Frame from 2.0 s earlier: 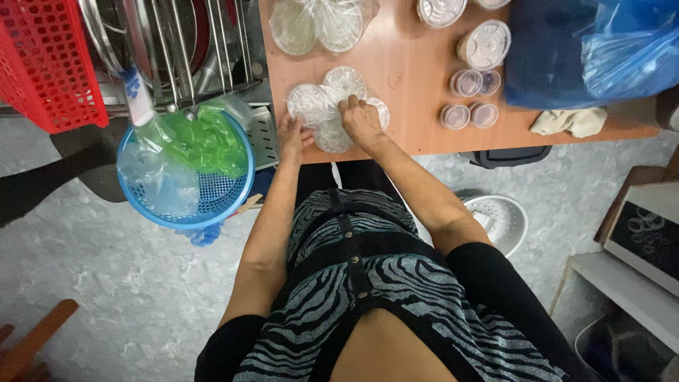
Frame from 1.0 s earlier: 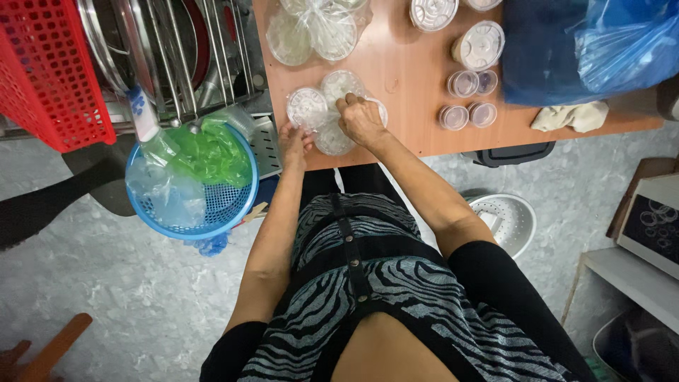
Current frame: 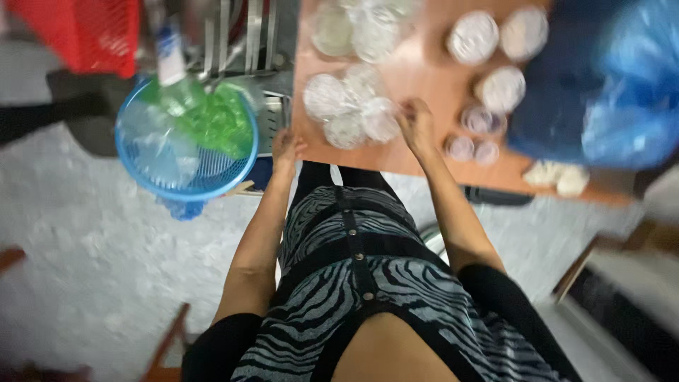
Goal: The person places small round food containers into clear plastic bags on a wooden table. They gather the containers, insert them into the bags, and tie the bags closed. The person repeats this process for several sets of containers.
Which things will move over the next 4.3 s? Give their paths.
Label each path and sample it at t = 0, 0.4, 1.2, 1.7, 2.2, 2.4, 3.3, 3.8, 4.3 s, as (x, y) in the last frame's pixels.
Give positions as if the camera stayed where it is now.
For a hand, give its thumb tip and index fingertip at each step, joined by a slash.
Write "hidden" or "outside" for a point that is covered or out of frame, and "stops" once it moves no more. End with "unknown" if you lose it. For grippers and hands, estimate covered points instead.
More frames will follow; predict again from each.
clear bag of four lidded cups: (351, 106) (351, 106) (351, 106) (368, 105) (372, 102) (367, 104) (357, 110) (401, 50) (401, 50)
left hand: (298, 133)/(289, 126) (306, 159)/(299, 154) (336, 141)/(327, 130) (319, 154)/(315, 144) (315, 125)/(313, 117) (343, 88)/(340, 68) (349, 83)/(345, 67) (284, 119)/(278, 115) (192, 167)/(186, 155)
right hand: (397, 114)/(404, 103) (400, 125)/(410, 116) (401, 124)/(405, 122) (376, 127)/(372, 101) (388, 102)/(393, 88) (395, 90)/(404, 73) (379, 93)/(383, 85) (396, 87)/(402, 75) (405, 78)/(411, 69)

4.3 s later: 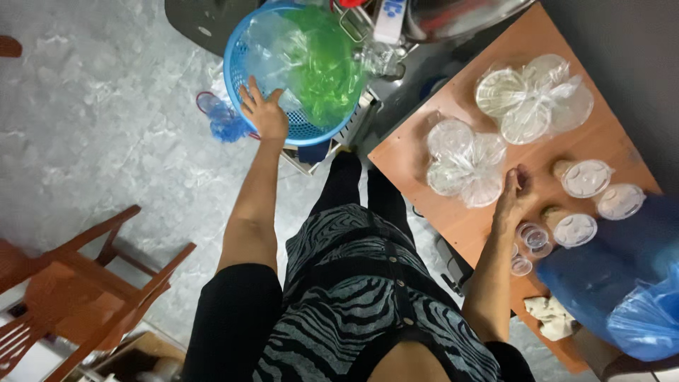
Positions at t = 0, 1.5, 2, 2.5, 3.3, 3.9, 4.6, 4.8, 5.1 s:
empty clear plastic bag: hidden (202, 79) (211, 71) (192, 84) (287, 144) (334, 77) (296, 112) (253, 98) (211, 62)
bundle of clear plastic bags: hidden (199, 78) (206, 69) (187, 84) (273, 166) (268, 142) (271, 103) (258, 90) (247, 63)
left hand: (274, 103)/(279, 90) (219, 93)/(218, 86) (233, 87)/(229, 81) (239, 102)/(233, 91) (247, 133)/(254, 132) (288, 77)/(287, 82) (266, 66)/(264, 67) (206, 53)/(206, 48) (151, 1)/outside
right hand: (512, 169)/(519, 165) (318, 217)/(321, 212) (314, 219)/(318, 215) (295, 193)/(299, 188) (326, 141)/(330, 128) (319, 102)/(329, 92) (276, 72)/(314, 64) (269, 47)/(295, 42) (266, 23)/(291, 18)

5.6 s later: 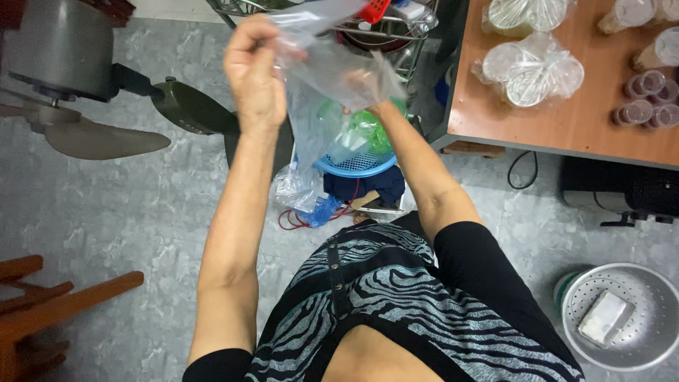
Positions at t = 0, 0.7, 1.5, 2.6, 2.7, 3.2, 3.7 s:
empty clear plastic bag: (331, 66) (274, 93) (469, 136) (511, 169) (522, 172) (519, 160) (668, 125)
bundle of clear plastic bags: (324, 129) hidden hidden (385, 128) stops
left hand: (272, 40)/(269, 35) (219, 76)/(208, 56) (480, 115)/(508, 96) (454, 162)/(443, 158) (473, 170)/(464, 149) (482, 151)/(483, 147) (611, 90)/(623, 79)
right hand: (346, 89)/(348, 88) (345, 72)/(347, 63) (472, 161)/(462, 147) (589, 166)/(590, 171) (582, 163)/(583, 165) (554, 181)/(541, 172) (625, 202)/(616, 198)

